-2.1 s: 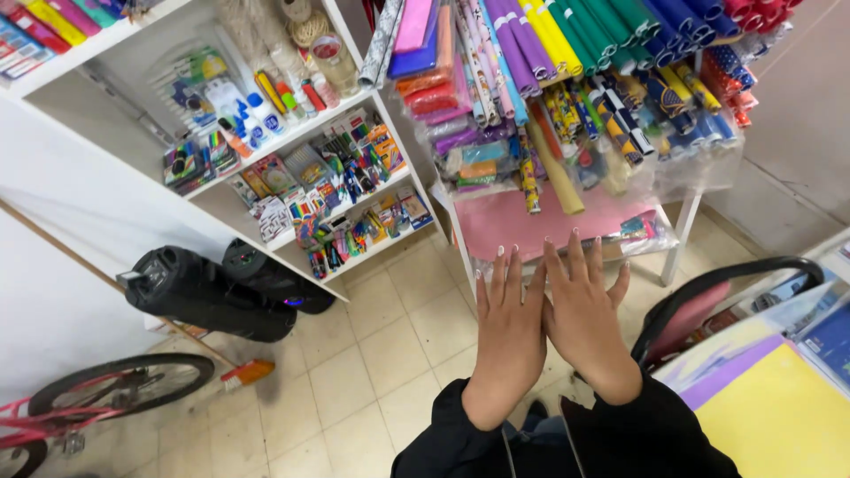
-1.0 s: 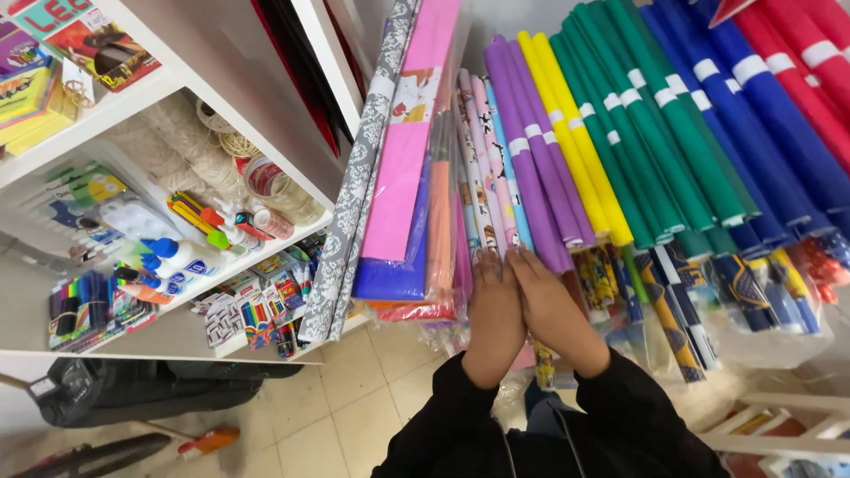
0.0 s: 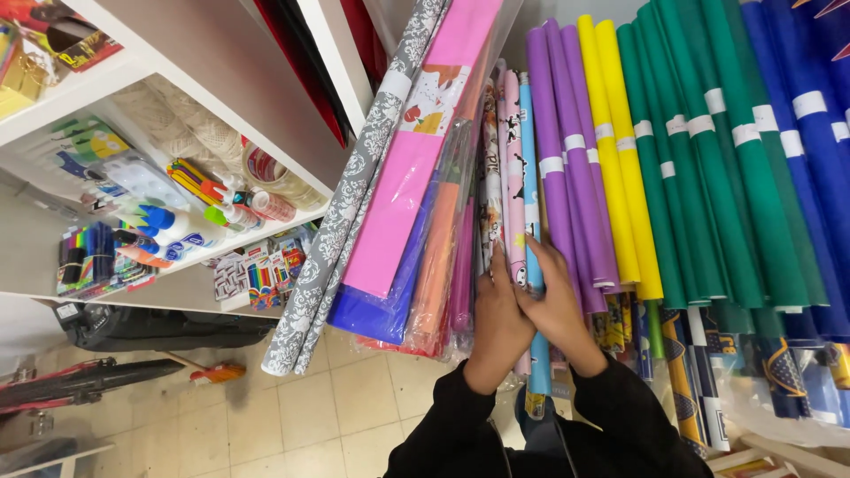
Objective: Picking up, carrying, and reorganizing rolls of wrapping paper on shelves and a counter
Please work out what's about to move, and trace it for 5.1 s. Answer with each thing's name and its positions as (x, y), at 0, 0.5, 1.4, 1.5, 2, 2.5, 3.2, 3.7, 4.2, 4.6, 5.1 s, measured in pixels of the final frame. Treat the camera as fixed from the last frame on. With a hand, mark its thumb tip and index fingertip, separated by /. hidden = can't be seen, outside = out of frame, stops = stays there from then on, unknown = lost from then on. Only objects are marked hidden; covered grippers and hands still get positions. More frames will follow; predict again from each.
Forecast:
bundle of pink, blue and white patterned paper rolls: (515, 212) (540, 220) (650, 265) (658, 301) outside outside outside hidden hidden hidden hidden
left hand: (529, 298)/(495, 247) (550, 321)/(534, 258) (617, 416)/(647, 349) (605, 455)/(634, 391) outside outside outside unknown
right hand: (513, 291)/(526, 235) (544, 306)/(558, 253) (612, 401)/(661, 339) (595, 437)/(658, 380) outside outside unknown

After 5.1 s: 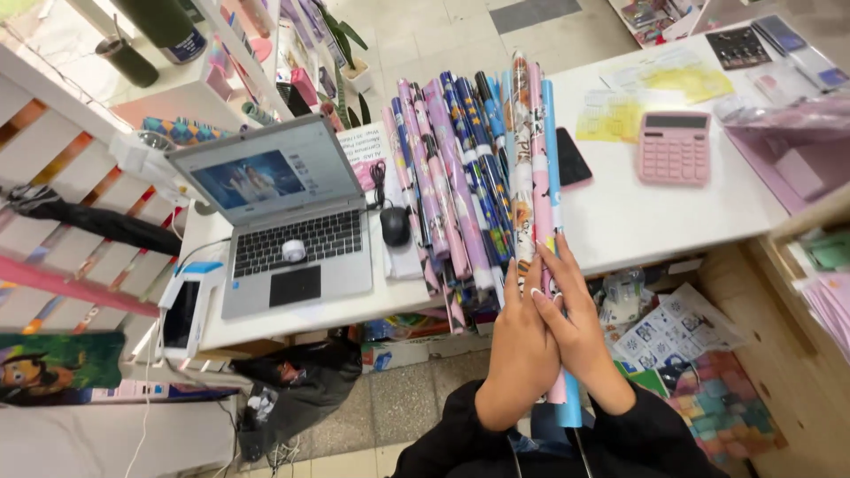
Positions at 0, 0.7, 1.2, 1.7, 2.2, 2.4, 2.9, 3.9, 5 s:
bundle of pink, blue and white patterned paper rolls: (538, 232) (498, 150) (507, 152) (502, 156) (502, 156) (502, 156) hidden hidden hidden
left hand: (554, 297)/(539, 253) (520, 195)/(500, 167) (520, 198)/(499, 170) (524, 208)/(494, 182) (471, 272)/(434, 244) (432, 365)/(382, 344) outside unknown
right hand: (537, 294)/(538, 244) (502, 193)/(496, 166) (500, 195)/(510, 160) (497, 207)/(493, 171) (457, 296)/(433, 247) (417, 395)/(387, 341) outside unknown

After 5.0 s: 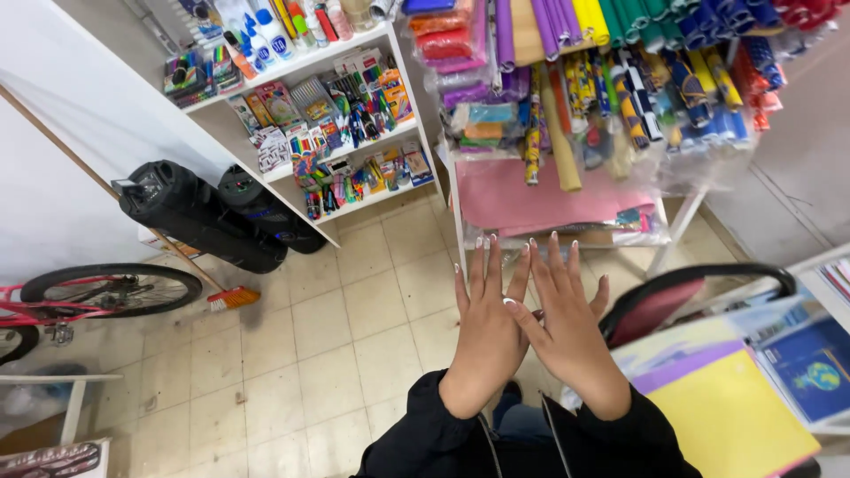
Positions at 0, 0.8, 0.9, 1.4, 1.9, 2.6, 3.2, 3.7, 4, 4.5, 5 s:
white animal-print paper roll: hidden (488, 59) (488, 59) (488, 59) (488, 59) (488, 33) outside outside outside (587, 76) (741, 327)
purple paper roll: (505, 33) (505, 33) (505, 33) (505, 33) (512, 17) (516, 3) outside outside outside outside hidden
left hand: (529, 304)/(528, 251) (507, 113)/(512, 73) (512, 103)/(519, 66) (533, 30)/outside (529, 22)/(531, 7) (504, 66)/(492, 51) (524, 24)/(510, 2) (543, 1)/outside (549, 34)/outside (534, 139)/(568, 128) (627, 408)/(674, 434)
right hand: (510, 301)/(529, 246) (490, 102)/(514, 73) (497, 90)/(521, 67) (530, 23)/(534, 11) (535, 22)/outside (510, 30)/(506, 22) outside (545, 17)/outside (551, 60)/(562, 30) (542, 172)/(571, 146) (543, 413)/(604, 407)

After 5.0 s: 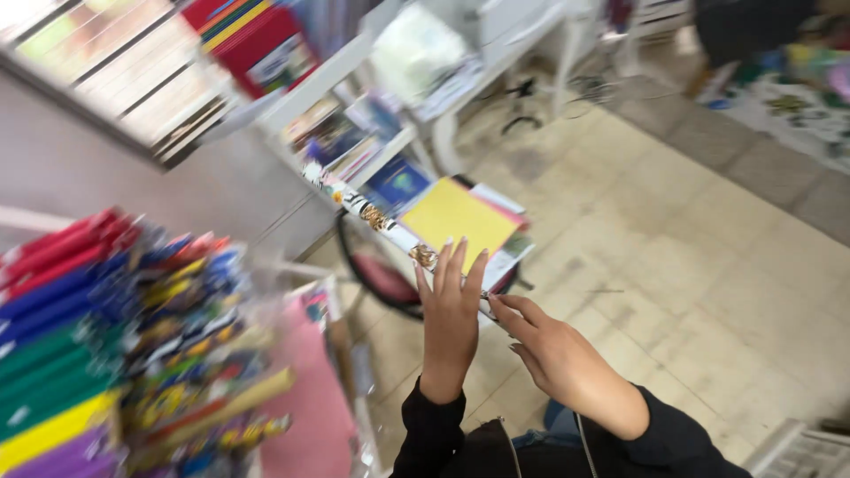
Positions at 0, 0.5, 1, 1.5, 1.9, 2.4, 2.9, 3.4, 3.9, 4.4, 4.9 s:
white animal-print paper roll: (392, 232) (691, 65) outside outside outside outside outside outside hidden hidden hidden
left hand: (481, 285)/(485, 254) (736, 157)/(759, 118) outside outside outside outside outside outside outside outside outside
right hand: (518, 346)/(489, 302) (761, 192)/(734, 171) outside outside outside outside outside outside outside outside outside

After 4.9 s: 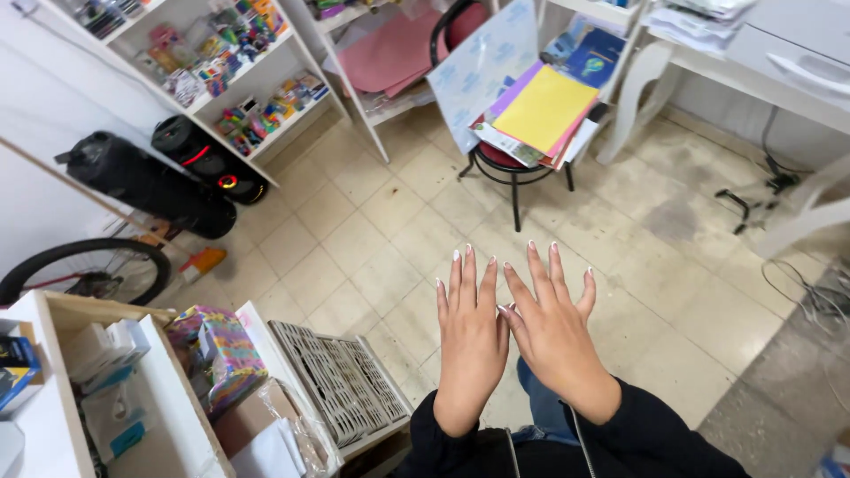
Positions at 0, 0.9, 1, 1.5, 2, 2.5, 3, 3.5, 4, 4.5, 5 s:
left hand: (498, 310)/(495, 262) (341, 72)/(334, 36) (322, 54)/(316, 19) outside outside outside outside outside outside outside outside
right hand: (506, 309)/(504, 269) (352, 77)/(341, 51) (335, 60)/(325, 35) outside outside outside outside outside outside outside outside

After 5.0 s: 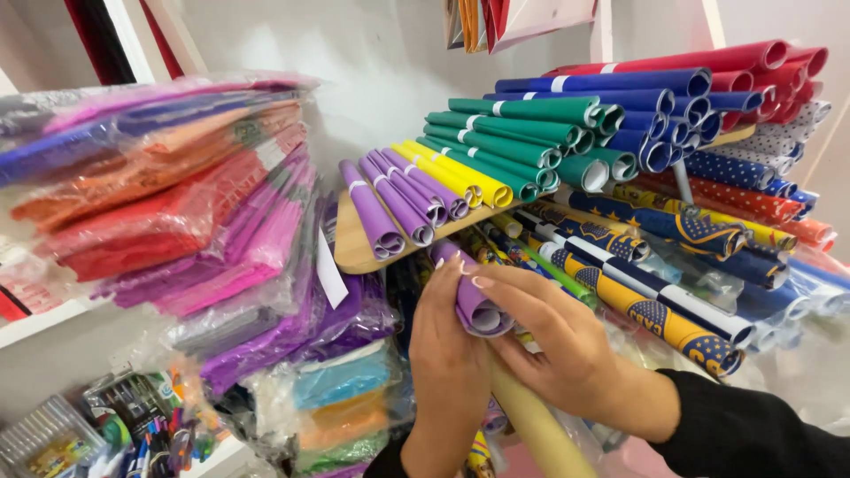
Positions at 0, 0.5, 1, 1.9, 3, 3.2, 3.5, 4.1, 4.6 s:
purple paper roll: (369, 206) (369, 206) (369, 206) (369, 206) (307, 155) (301, 147) (296, 133) (296, 133) hidden
purple paper roll: (467, 285) (462, 230) (297, 27) (366, 146) (327, 137) (322, 141) (316, 123) (308, 125) (308, 125)
purple paper roll: (394, 199) (394, 199) (394, 199) (394, 199) (394, 199) (394, 199) (394, 199) (378, 189) (342, 178)
purple paper roll: (406, 187) (406, 187) (406, 187) (406, 187) (406, 187) (406, 187) (406, 187) (394, 174) (372, 157)
left hand: (469, 301)/(454, 263) (467, 262)/(473, 239) outside (379, 171)/(381, 189) (340, 231)/(313, 207) (336, 244)/(322, 205) (346, 233)/(335, 196) (380, 202)/(380, 176) (325, 215)/(315, 186)
right hand: (486, 329)/(485, 285) (468, 269)/(457, 209) (406, 185)/(422, 111) (328, 225)/(378, 178) (353, 233)/(351, 197) (351, 255)/(334, 215) (353, 208)/(336, 183) (393, 220)/(406, 205) (337, 206)/(336, 200)

